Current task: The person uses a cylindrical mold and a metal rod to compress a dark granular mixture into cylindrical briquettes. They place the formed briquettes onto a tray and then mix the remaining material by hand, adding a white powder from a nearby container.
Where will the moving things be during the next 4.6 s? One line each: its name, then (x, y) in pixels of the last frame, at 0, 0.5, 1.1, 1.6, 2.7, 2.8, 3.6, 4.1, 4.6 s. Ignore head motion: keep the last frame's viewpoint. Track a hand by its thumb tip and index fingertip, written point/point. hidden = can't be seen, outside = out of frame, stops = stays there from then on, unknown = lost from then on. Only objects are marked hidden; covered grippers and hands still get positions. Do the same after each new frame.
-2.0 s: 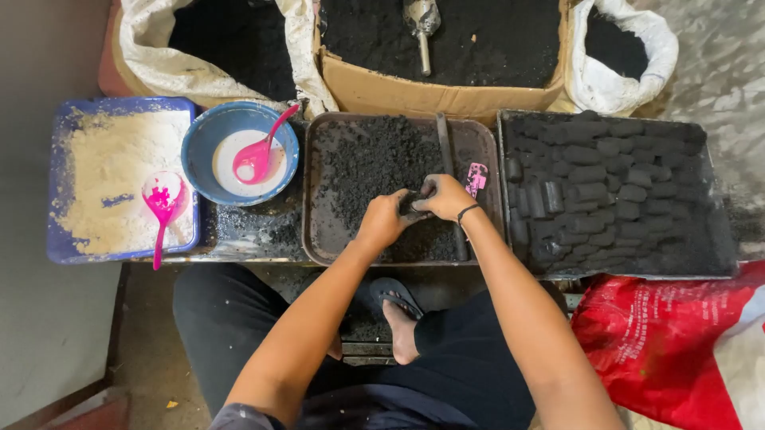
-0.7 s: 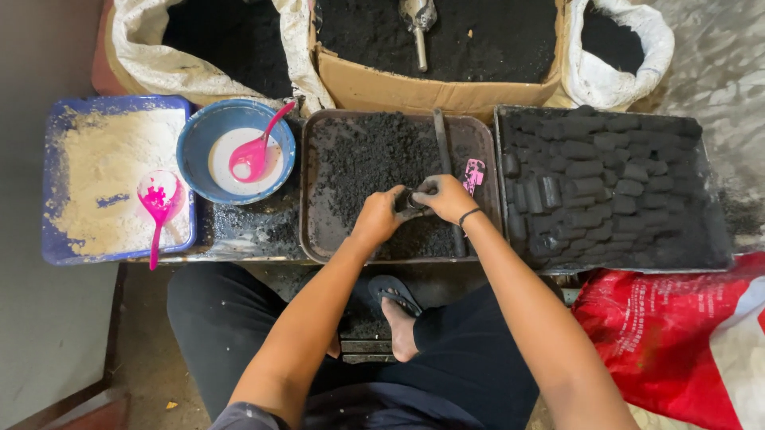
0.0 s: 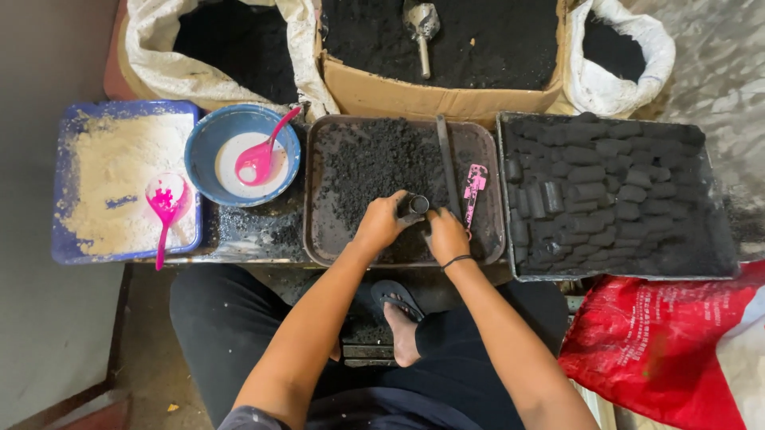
long metal rod: (452, 185) (452, 185) (452, 185) (452, 185) (478, 138) (488, 118) (483, 137) (470, 147) (472, 145)
right hand: (433, 228)/(427, 215) (435, 199)/(435, 185) (420, 209)/(422, 192) (421, 200)/(423, 192) (476, 149)/(469, 145) (473, 140)/(472, 139) (434, 150)/(430, 174) (420, 165)/(428, 183) (419, 166)/(427, 186)

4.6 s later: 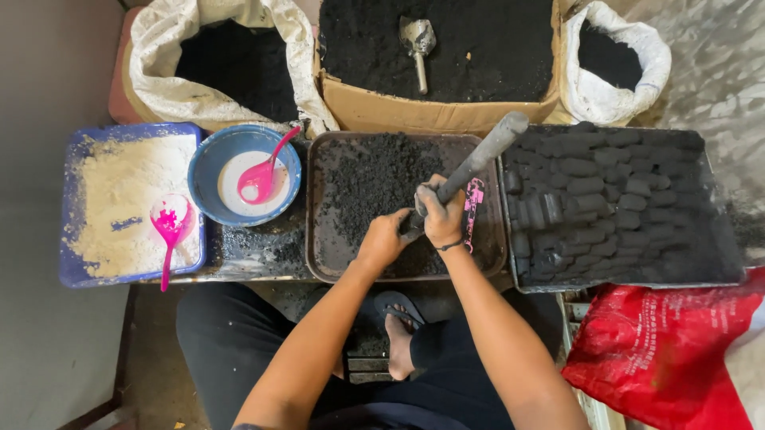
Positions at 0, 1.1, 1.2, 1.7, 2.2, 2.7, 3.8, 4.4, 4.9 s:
long metal rod: (469, 170) (482, 174) (481, 173) (469, 165) (487, 170) (508, 171) (480, 180) (551, 178) (506, 181)
right hand: (418, 185)/(427, 205) (430, 180)/(431, 198) (428, 181)/(431, 199) (419, 181)/(428, 190) (431, 182)/(438, 196) (451, 179)/(454, 200) (427, 187)/(428, 202) (485, 169)/(485, 195) (444, 181)/(450, 206)

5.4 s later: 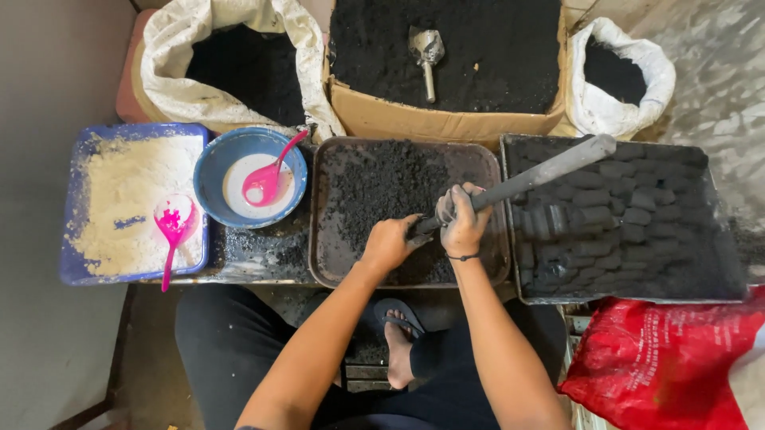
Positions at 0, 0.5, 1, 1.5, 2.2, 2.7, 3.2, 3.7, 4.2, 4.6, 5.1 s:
long metal rod: (514, 186) (494, 188) (488, 187) (528, 195) (497, 199) (494, 192) (500, 197) (561, 192) (506, 213) (502, 211) (501, 195)
right hand: (454, 184)/(456, 212) (435, 191)/(443, 214) (429, 192)/(435, 212) (460, 189)/(467, 215) (438, 195)/(442, 217) (434, 193)/(439, 216) (438, 190)/(438, 214) (481, 189)/(485, 211) (444, 198)/(441, 220) (438, 199)/(447, 221) (438, 193)/(447, 212)

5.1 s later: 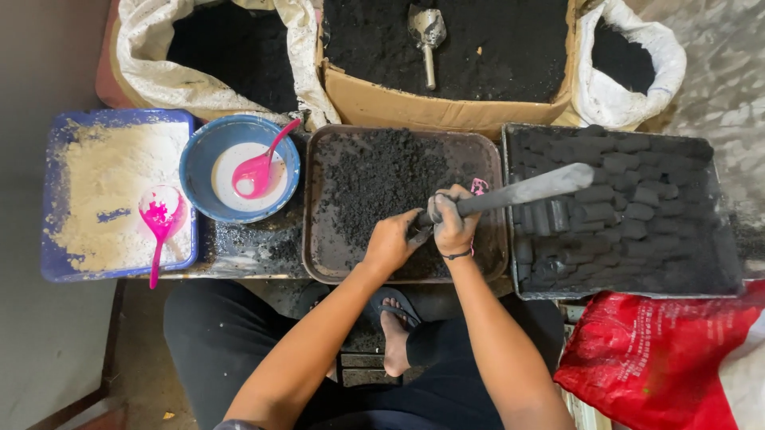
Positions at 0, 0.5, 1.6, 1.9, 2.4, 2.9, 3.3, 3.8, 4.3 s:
long metal rod: (504, 196) (535, 195) (493, 200) (499, 196) (505, 190) (533, 187) (513, 191) (493, 188) (545, 187)
right hand: (438, 193)/(447, 213) (458, 192)/(465, 213) (434, 196)/(440, 221) (438, 194)/(444, 216) (441, 191)/(448, 212) (457, 188)/(461, 214) (444, 195)/(452, 218) (432, 195)/(441, 215) (472, 183)/(477, 209)

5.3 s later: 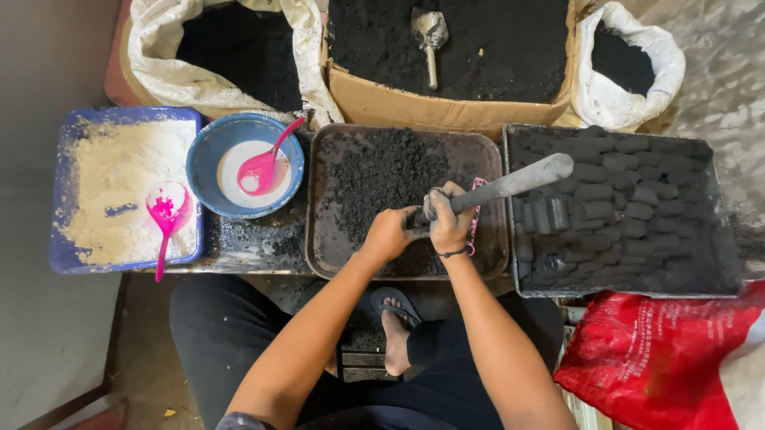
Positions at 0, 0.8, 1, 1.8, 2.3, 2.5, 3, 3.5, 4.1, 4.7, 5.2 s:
long metal rod: (493, 190) (518, 176) (551, 184) (507, 195) (513, 189) (518, 188) (512, 187) (508, 178) (531, 199) (503, 195) (518, 185)
right hand: (433, 189)/(439, 211) (450, 179)/(454, 201) (466, 181)/(461, 198) (445, 191)/(451, 211) (449, 189)/(452, 215) (455, 187)/(458, 211) (445, 190)/(451, 213) (443, 188)/(450, 203) (464, 192)/(466, 211) (438, 191)/(439, 210) (449, 187)/(455, 210)

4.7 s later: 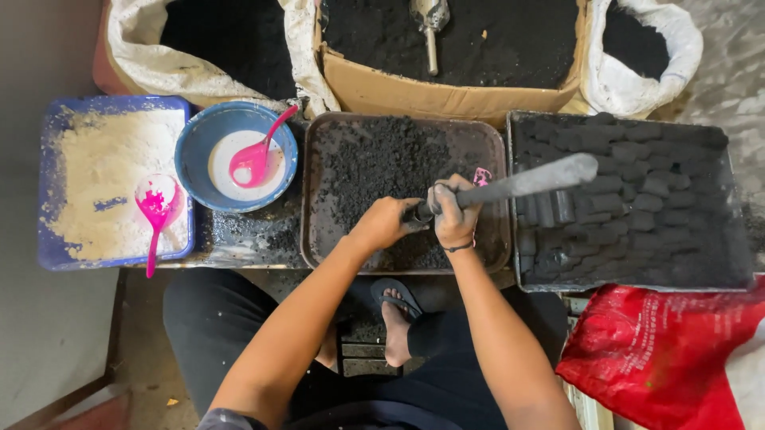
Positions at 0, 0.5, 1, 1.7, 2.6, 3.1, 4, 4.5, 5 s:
cylindrical metal mold: (417, 214) (419, 216) (416, 216) (420, 215) (404, 187) (412, 206) (402, 204) stops
long metal rod: (504, 188) (522, 176) (497, 166) (477, 195) (464, 198) stops
left hand: (421, 225)/(422, 204) (422, 230)/(423, 208) (420, 227)/(421, 208) (421, 229)/(420, 206) (400, 168)/(397, 179) (402, 184)/(417, 199) (408, 184)/(382, 184) (388, 187)/(405, 201) (392, 193)/(405, 206)
right hand: (436, 183)/(437, 203) (447, 180)/(454, 203) (434, 178)/(440, 198) (470, 199)/(469, 208) (466, 210)/(454, 198) (414, 226)/(425, 209) (417, 226)/(418, 219) (429, 220)/(433, 212) (420, 227)/(424, 220)

